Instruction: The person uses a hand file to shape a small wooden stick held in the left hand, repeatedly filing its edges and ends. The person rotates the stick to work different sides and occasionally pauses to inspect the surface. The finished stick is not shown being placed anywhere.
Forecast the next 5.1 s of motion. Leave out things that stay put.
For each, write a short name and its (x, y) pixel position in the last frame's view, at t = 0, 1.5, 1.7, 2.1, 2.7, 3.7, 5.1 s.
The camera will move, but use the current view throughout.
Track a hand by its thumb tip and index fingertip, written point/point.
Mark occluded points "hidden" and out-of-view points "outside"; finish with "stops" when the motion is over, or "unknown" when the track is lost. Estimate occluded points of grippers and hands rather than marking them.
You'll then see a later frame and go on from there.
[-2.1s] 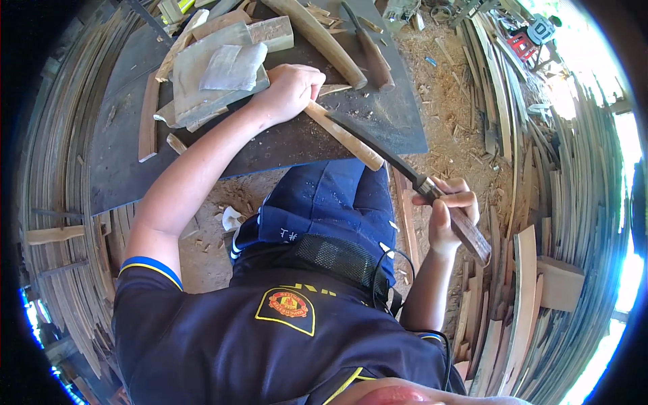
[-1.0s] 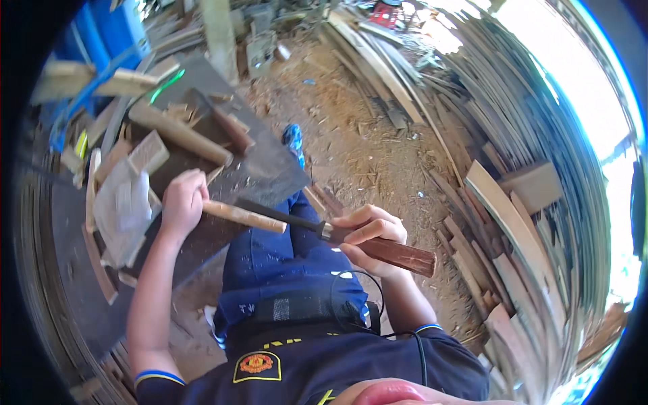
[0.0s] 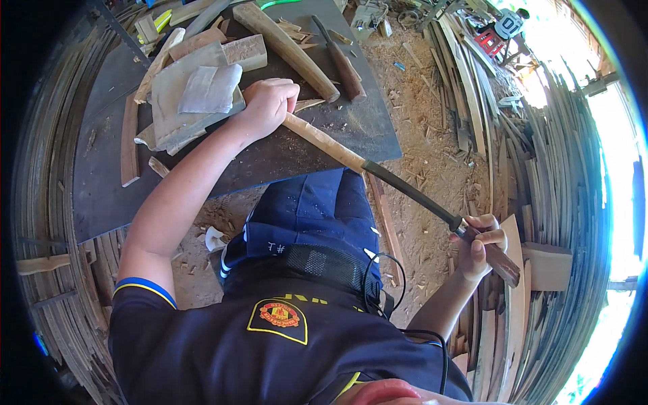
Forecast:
metal file with brown wooden handle: (450, 220) (441, 200) (434, 197) (402, 182) (421, 195) (412, 195) (395, 210)
small pale wooden stick: (314, 136) (323, 131) (322, 130) (319, 138) (321, 136) (321, 148) (322, 152)
left hand: (283, 100)/(283, 104) (295, 99)/(291, 107) (297, 100)/(293, 107) (295, 101)/(294, 108) (295, 100)/(301, 107) (293, 108)/(303, 112) (297, 107)/(301, 111)
right hand: (474, 245)/(477, 237) (454, 215)/(462, 207) (448, 214)/(454, 204) (414, 196)/(420, 190) (440, 216)/(445, 206) (422, 207)/(426, 206) (402, 230)/(415, 221)

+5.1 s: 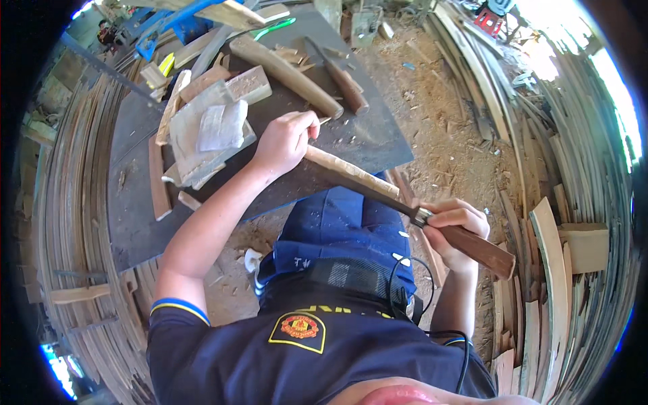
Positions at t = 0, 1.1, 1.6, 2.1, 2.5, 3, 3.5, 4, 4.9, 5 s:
metal file with brown wooden handle: (413, 214) (415, 209) (436, 207) (435, 200) (432, 200) (417, 198) (414, 205) (425, 207) (430, 205) (439, 208)
small pale wooden stick: (339, 167) (331, 164) (338, 160) (339, 159) (336, 160) (331, 159) (320, 158) (312, 162) (333, 161) (331, 162)
left hand: (308, 128)/(312, 131) (299, 125)/(310, 121) (312, 129)/(320, 121) (315, 128)/(322, 122) (313, 129)/(320, 123) (301, 126)/(310, 125) (292, 123)/(301, 126) (286, 126)/(300, 128) (291, 127)/(312, 124) (292, 127)/(313, 124)
right hand: (422, 232)/(434, 222) (419, 222)/(426, 217) (447, 223)/(455, 215) (442, 212)/(450, 204) (441, 215)/(449, 206) (421, 211)/(430, 207) (414, 219)/(420, 213) (423, 222)/(431, 217) (442, 222)/(453, 212) (451, 223)/(461, 215)

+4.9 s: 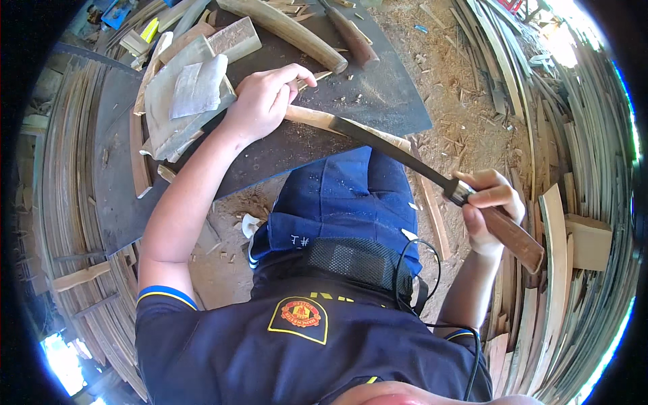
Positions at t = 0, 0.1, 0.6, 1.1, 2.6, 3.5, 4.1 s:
metal file with brown wooden handle: (449, 185) (458, 189) (463, 185) (447, 181) (453, 188) (456, 163) (474, 170)
right hand: (461, 207)/(474, 197) (471, 210)/(483, 201) (475, 204)/(485, 195) (459, 201)/(472, 192) (472, 214)/(480, 204) (479, 175)/(478, 172) (490, 188)/(491, 183)

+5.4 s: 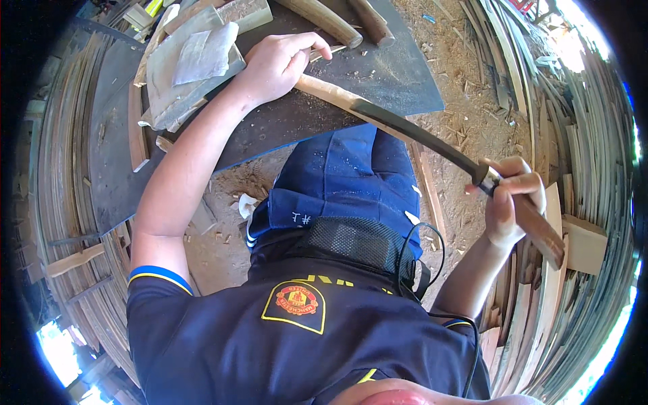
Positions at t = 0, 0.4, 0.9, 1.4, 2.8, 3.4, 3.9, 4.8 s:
metal file with brown wooden handle: (474, 170) (475, 179) (473, 183) (466, 173) (461, 162) (451, 159) (495, 170) (483, 190)
small pale wooden stick: (342, 99) (341, 100) (341, 99) (340, 98) (336, 97) (334, 99) (339, 102) (327, 106)
left hand: (301, 48)/(325, 52) (297, 49)/(321, 53) (298, 48)/(323, 52) (296, 49)/(320, 52) (296, 46)/(320, 49) (294, 48)/(323, 49) (301, 55)/(330, 53) (362, 156)/(373, 125)
right hand: (495, 193)/(501, 183) (488, 202)/(497, 193) (482, 204)/(494, 195) (476, 194)/(485, 188) (472, 179)/(482, 173) (457, 174)/(469, 167) (513, 188)/(515, 181) (505, 208)/(502, 201)

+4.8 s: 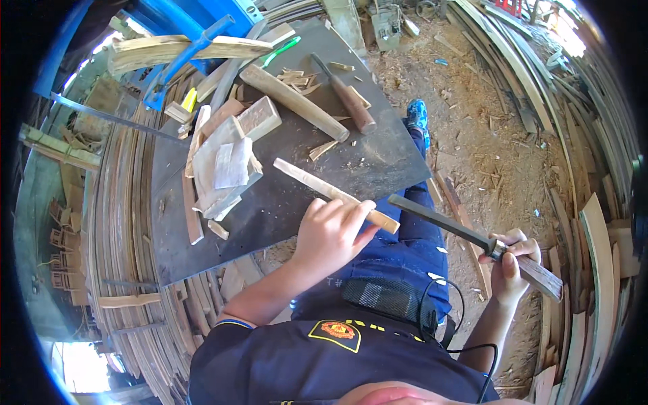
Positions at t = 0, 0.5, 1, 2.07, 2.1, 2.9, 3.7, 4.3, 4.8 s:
metal file with brown wooden handle: (486, 244) (443, 244) (408, 241) (410, 247) (414, 254) (430, 262) (424, 261) (423, 232) (408, 230)
small pale wooden stick: (335, 194) (351, 198) (347, 192) (344, 193) (345, 192) (344, 191) (335, 186) (338, 171) (340, 169)
left hand: (372, 231)/(373, 205) (395, 247)/(408, 239) (405, 254)/(406, 242) (413, 252)/(400, 246) (414, 252)/(401, 245) (411, 248)/(397, 246) (396, 231)/(383, 229) (394, 213)/(393, 200) (400, 212)/(397, 205)
right hand: (508, 258)/(509, 249) (441, 276)/(459, 260) (410, 267)/(422, 255) (413, 260)/(433, 259) (414, 270)/(434, 268) (428, 278)/(448, 276) (419, 274)/(433, 273) (430, 252)/(437, 240) (418, 243)/(419, 237)

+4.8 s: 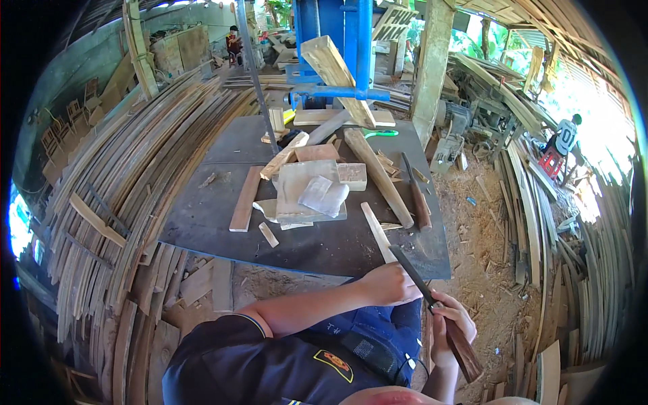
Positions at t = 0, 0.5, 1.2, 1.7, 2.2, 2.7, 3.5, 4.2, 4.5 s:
metal file with brown wooden handle: (431, 302) (434, 299) (435, 295) (428, 286) (436, 294) (430, 303) (424, 300) (418, 267) (425, 283)
right hand: (436, 312)/(435, 310) (435, 305)/(435, 303) (435, 302)/(433, 301) (427, 293)/(428, 291) (443, 307)/(441, 301) (428, 319)/(429, 315) (421, 309)/(423, 308) (421, 280)/(421, 277) (426, 292)/(424, 289)

